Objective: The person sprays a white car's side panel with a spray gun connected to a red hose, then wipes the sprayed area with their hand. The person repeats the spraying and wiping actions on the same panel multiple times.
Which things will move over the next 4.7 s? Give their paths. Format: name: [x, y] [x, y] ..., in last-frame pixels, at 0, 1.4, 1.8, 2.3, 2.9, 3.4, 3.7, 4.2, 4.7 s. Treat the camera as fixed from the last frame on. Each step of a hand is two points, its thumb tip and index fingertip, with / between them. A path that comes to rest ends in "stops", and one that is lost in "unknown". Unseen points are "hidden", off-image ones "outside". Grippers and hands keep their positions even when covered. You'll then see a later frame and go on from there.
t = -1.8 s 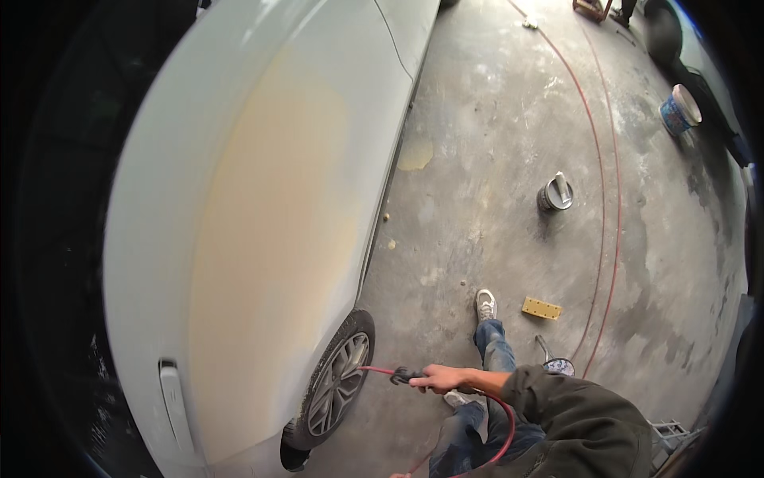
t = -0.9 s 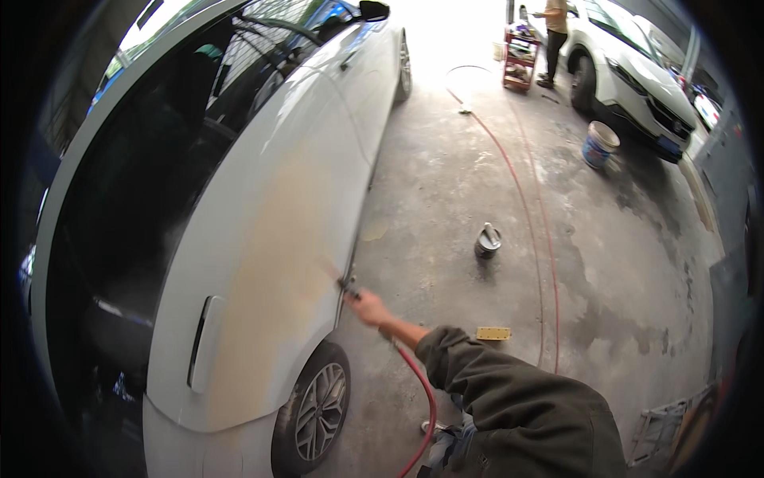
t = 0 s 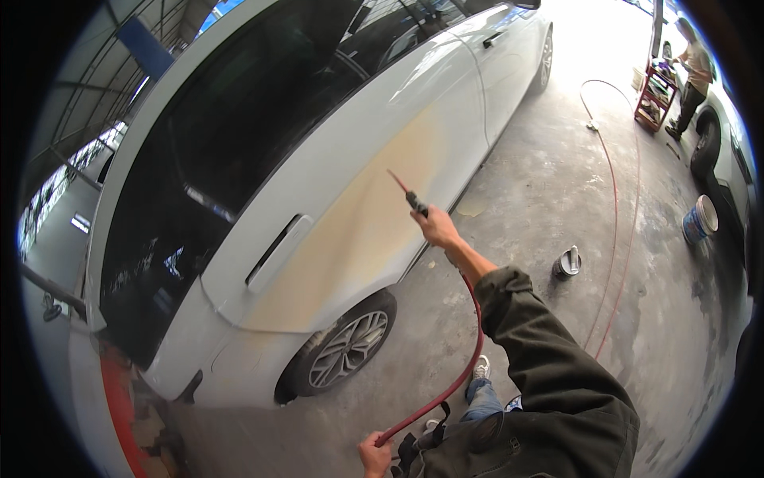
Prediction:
air spray gun with red nozzle: [414, 202] [302, 380] [349, 382] [400, 358] [389, 386] [373, 354] [305, 417] [290, 366] [318, 331]
red air hose: [466, 373] outside outside outside outside outside outside outside [399, 461]
left hand: [391, 433]/[388, 437] outside outside outside outside outside outside outside [334, 472]/outside
right hand: [411, 213]/[425, 217] [304, 395]/[313, 385] [350, 387]/[366, 387] [394, 364]/[407, 372] [384, 394]/[399, 398] [360, 362]/[377, 363] [311, 427]/[323, 416] [291, 379]/[309, 372] [315, 345]/[332, 340]

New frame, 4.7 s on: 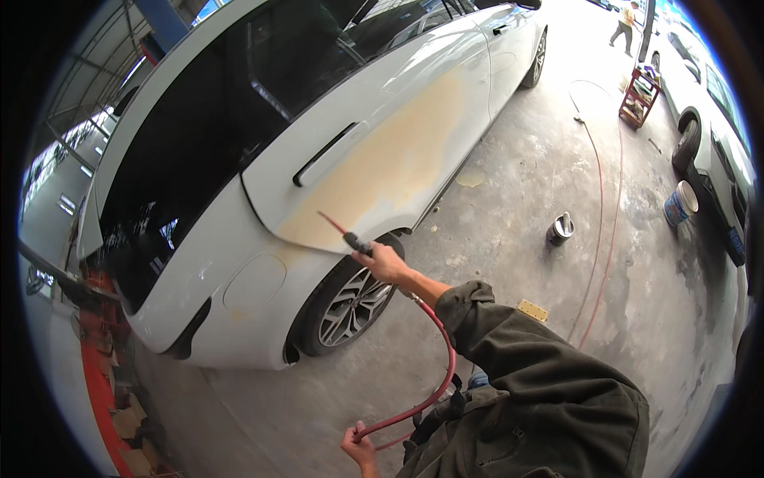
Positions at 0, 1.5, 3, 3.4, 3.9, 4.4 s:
air spray gun with red nozzle: [356, 243] [439, 206] [438, 220] [450, 170] [486, 103] [526, 45]
red air hose: [439, 391] [454, 319] [488, 306] [489, 290] [481, 246] [514, 193]
left hand: [359, 422]/[362, 435] [436, 325]/[428, 326] [369, 184]/[373, 170] [304, 244]/[310, 226] [288, 234]/[294, 214] [282, 238]/[277, 216]
right hand: [353, 255]/[367, 256] [443, 208]/[450, 221] [441, 235]/[443, 239] [435, 194]/[442, 208] [476, 105]/[482, 126] [514, 46]/[520, 71]

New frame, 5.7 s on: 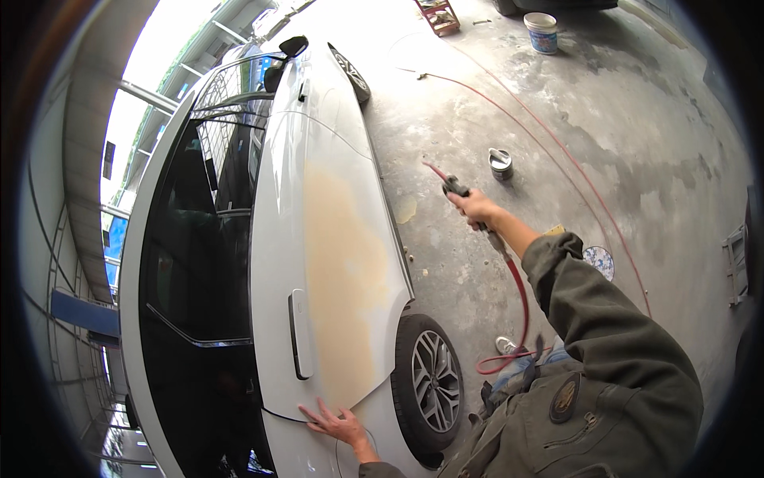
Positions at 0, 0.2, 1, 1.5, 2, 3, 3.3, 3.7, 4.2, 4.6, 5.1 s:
air spray gun with red nozzle: [454, 186] [451, 153] [476, 311] [463, 309] [452, 307] [434, 276] [452, 318] [452, 343] [425, 295] [426, 290] [472, 344]
red air hose: [525, 315] [509, 302] [530, 371] [497, 349] [480, 344] [453, 246] [473, 275] [483, 292] [460, 259] [461, 254] [485, 289]
left hand: [336, 410]/[317, 400] [344, 410]/[325, 404] [369, 424]/[350, 411] [349, 331]/[339, 304] unknown
right hand: [448, 197]/[460, 209] [443, 165]/[454, 181] [483, 327]/[497, 329] [464, 322]/[474, 322] [448, 317]/[459, 318] [427, 281]/[439, 283] [449, 327]/[459, 324] [451, 354]/[461, 349] [421, 299]/[431, 303] [421, 293]/[432, 297] [470, 354]/[480, 350]

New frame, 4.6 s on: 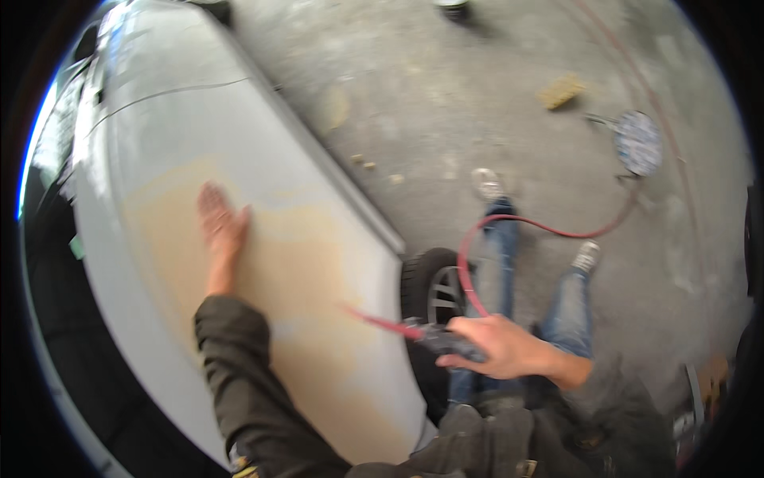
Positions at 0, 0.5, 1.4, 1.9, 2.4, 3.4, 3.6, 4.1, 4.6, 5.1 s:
air spray gun with red nozzle: [444, 339] [547, 402] [476, 353] [495, 363] [513, 379] [510, 374] [513, 381] [456, 343] [484, 365] [537, 400]
red air hose: [487, 220] [563, 308] [498, 244] [520, 259] [542, 272] [533, 267] [539, 272] [486, 234] [504, 259] [556, 306]
left hand: [241, 210]/[211, 187] [315, 332]/[274, 312] [256, 243]/[223, 216] unknown
right hand: [441, 366]/[458, 344] [549, 423]/[557, 398] [478, 377]/[490, 356] [497, 388]/[505, 364] [518, 405]/[522, 377] [514, 396]/[521, 370] [517, 405]/[520, 376] [457, 369]/[467, 345] [485, 391]/[490, 361] [541, 423]/[540, 392]

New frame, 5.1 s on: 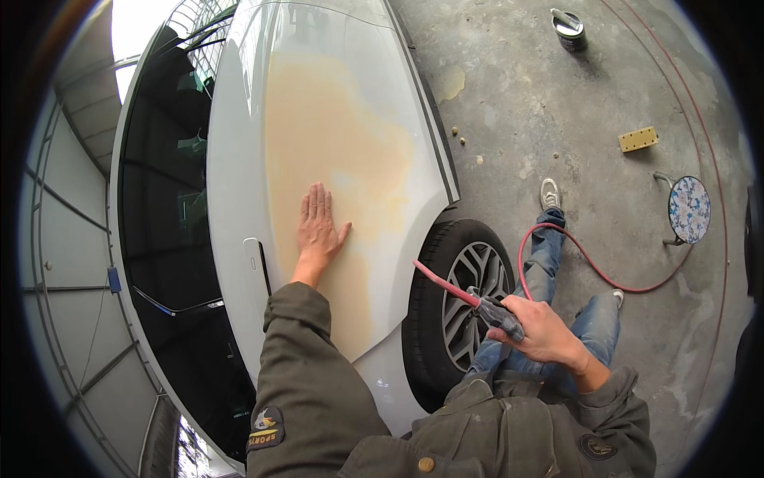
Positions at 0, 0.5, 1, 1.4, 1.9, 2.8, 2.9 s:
air spray gun with red nozzle: [495, 315] [478, 258] [477, 289] [477, 412] [486, 417] [477, 402] [466, 411]
red air hose: [538, 226] [517, 186] [497, 214] [512, 308] [495, 366] [472, 375] [469, 377]
left hand: [349, 223]/[326, 191] [374, 165]/[362, 136] [365, 214]/[348, 183] [361, 350]/[335, 326] [365, 354]/[340, 328] [410, 401]/[393, 379] [411, 398]/[390, 378]
right hand: [488, 338]/[503, 315] [468, 272]/[483, 264] [468, 309]/[488, 296] [475, 429]/[492, 407] [482, 437]/[502, 421] [470, 422]/[494, 408] [461, 425]/[484, 411]

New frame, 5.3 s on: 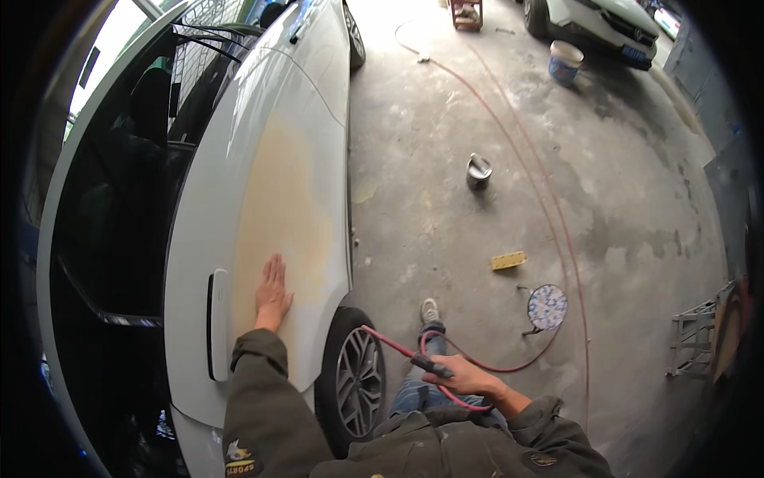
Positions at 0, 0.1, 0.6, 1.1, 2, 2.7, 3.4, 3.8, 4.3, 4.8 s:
air spray gun with red nozzle: [430, 364] [416, 349] [388, 289] [401, 295] [411, 309] [416, 330] [424, 419] [454, 390] [546, 340] [524, 428]
red air hose: [439, 325] [424, 309] [418, 254] [430, 262] [435, 270] [441, 281] [441, 320] [455, 353] [424, 411] [429, 436]
left hand: [292, 295]/[284, 265] [296, 272]/[291, 244] [284, 149]/[280, 126] [291, 228]/[288, 198] [300, 220]/[299, 194] [291, 284]/[286, 252] [297, 431]/[274, 408] [394, 449]/[377, 435] [474, 430]/[471, 418] [488, 469]/[487, 454]
right hand: [422, 379]/[432, 374] [408, 360]/[420, 357] [379, 293]/[393, 299] [394, 302]/[405, 303] [405, 314]/[416, 318] [413, 337]/[423, 338] [432, 424]/[434, 412] [452, 403]/[456, 392] [551, 329]/[531, 332] [520, 421]/[507, 423]

